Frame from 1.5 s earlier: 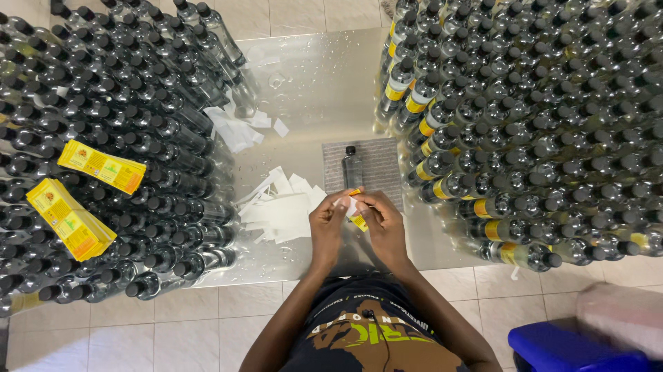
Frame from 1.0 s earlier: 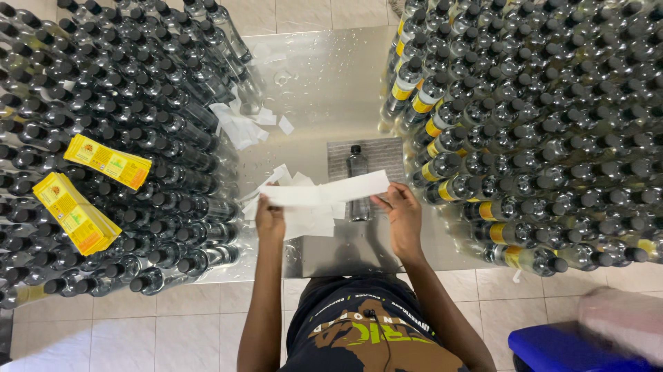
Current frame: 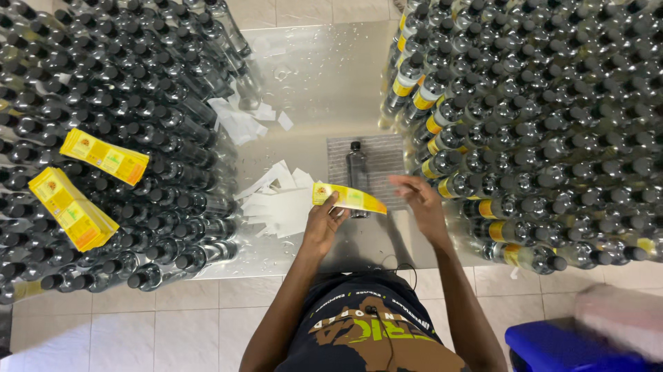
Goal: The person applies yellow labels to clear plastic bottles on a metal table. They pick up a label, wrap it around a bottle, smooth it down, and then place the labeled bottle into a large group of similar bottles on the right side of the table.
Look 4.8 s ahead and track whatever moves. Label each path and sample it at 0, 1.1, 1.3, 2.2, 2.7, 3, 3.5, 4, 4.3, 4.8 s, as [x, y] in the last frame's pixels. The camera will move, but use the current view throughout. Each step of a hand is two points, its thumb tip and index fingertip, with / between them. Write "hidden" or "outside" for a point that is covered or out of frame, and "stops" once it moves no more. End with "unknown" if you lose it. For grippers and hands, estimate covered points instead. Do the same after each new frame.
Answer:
clear plastic bottle with black cap: [357, 179] [357, 179] [357, 179] [357, 179] [357, 179] [361, 181] [345, 210] [359, 224] [354, 221] [353, 203]
yellow label: [349, 198] [360, 182] [360, 182] [358, 180] [360, 182] [358, 181] [341, 210] [365, 225] [351, 226] [357, 204]
left hand: [337, 192]/[339, 194] [350, 176]/[346, 186] [349, 176]/[346, 184] [349, 175]/[344, 183] [351, 178]/[347, 187] [350, 176]/[340, 181] [325, 155]/[324, 125] [355, 176]/[361, 151] [350, 167]/[356, 152] [340, 163]/[346, 142]
right hand: [399, 194]/[393, 180] [367, 177]/[373, 179] [367, 177]/[372, 178] [366, 176]/[371, 178] [362, 179]/[368, 182] [346, 194]/[386, 184] [361, 231]/[361, 192] [358, 184]/[374, 148] [347, 201]/[386, 147] [338, 214]/[373, 168]

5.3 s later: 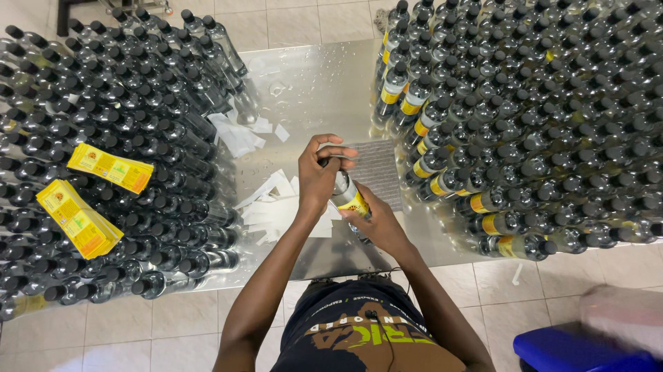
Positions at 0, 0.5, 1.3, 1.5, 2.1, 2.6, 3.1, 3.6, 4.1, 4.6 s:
clear plastic bottle with black cap: [349, 200] [357, 201] [355, 195] [353, 189] [380, 180] [392, 119] [390, 112] stops
yellow label: [353, 205] [360, 206] [359, 199] [356, 195] [374, 192] [389, 125] [388, 116] stops
grey ribbed mat: [368, 177] [368, 177] [368, 177] [368, 177] [368, 177] [368, 177] [368, 177] [356, 182] [358, 187] [353, 203]
pile of white backing papers: [278, 208] [278, 208] [278, 208] [278, 208] [278, 208] [278, 208] [278, 208] [274, 217] [267, 219] [265, 213]
left hand: [336, 162]/[341, 143] [342, 155]/[347, 137] [346, 145]/[352, 156] [345, 146]/[349, 154] [393, 196]/[375, 161] [343, 188]/[331, 172] [343, 204]/[344, 190] [310, 239]/[312, 236] [307, 243]/[306, 226] [278, 243]/[278, 237]
right hand: [339, 213]/[348, 181] [357, 228]/[363, 207] [353, 212]/[355, 195] [353, 211]/[367, 187] [375, 177]/[381, 154] [388, 111]/[398, 107] [358, 204]/[356, 195] [340, 217]/[338, 209] [349, 219]/[346, 217] [313, 225]/[309, 218]

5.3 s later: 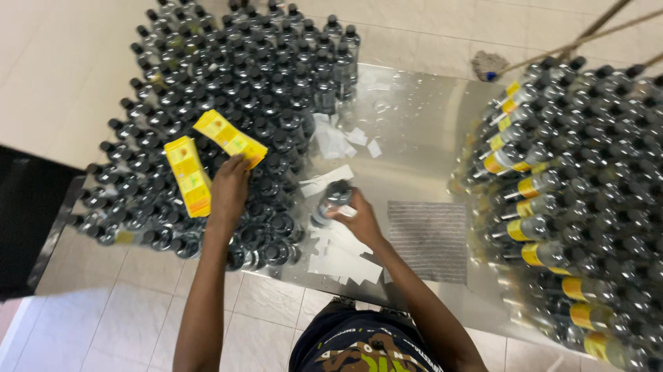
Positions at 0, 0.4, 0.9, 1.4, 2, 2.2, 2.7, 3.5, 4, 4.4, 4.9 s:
clear plastic bottle with black cap: [331, 204] [433, 240] stops
yellow label: [230, 138] [235, 148] [404, 212] [486, 252] [514, 268] [517, 278] [460, 250] [462, 255] [461, 267] [459, 231] [468, 229]
white label backing strip: hidden hidden hidden hidden hidden hidden hidden hidden [448, 253] [378, 213] [346, 221]
left hand: [248, 171]/[249, 161] [224, 154]/[224, 151] [377, 208]/[373, 196] [461, 247]/[459, 239] [499, 263]/[495, 253] [508, 264]/[506, 257] [435, 228]/[438, 223] [442, 250]/[447, 236] [445, 240]/[453, 238] [362, 210]/[360, 203] [356, 232]/[314, 229]
right hand: [328, 215]/[339, 193] [427, 229]/[433, 234] [447, 231]/[455, 219] [476, 256]/[486, 239] [511, 275]/[519, 257] [518, 268]/[509, 257] [513, 275]/[507, 269] [479, 251]/[478, 246] [460, 256]/[459, 247] [487, 247]/[486, 243] [483, 234]/[477, 224]

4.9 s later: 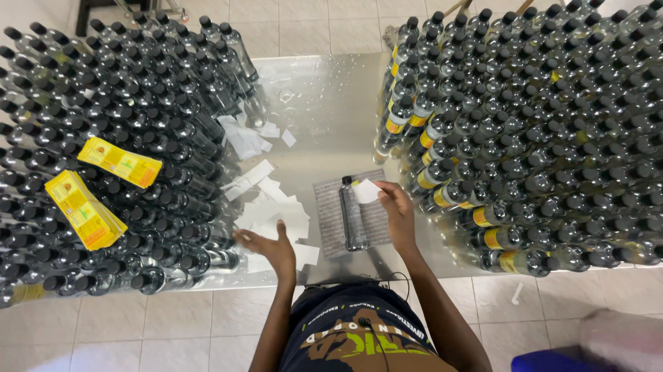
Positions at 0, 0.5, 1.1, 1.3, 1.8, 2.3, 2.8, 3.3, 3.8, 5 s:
yellow label: [365, 190] [342, 201] [353, 223] [353, 225] [355, 219] [353, 216] [352, 214] [351, 214] [352, 215] [362, 236]
left hand: [279, 223]/[238, 231] [304, 226]/[323, 230] [329, 219]/[329, 219] [333, 225]/[333, 226] [337, 217]/[335, 222] [337, 213]/[334, 218] [336, 213]/[334, 219] [336, 214]/[333, 219] [339, 215]/[335, 218] [355, 185]/[361, 164]
right hand: [381, 192]/[376, 184] [360, 213]/[349, 208] [395, 232]/[392, 220] [374, 238]/[373, 232] [369, 215]/[371, 217] [368, 211]/[369, 213] [367, 211]/[368, 213] [367, 210]/[368, 214] [358, 213]/[366, 216] [374, 207]/[388, 167]

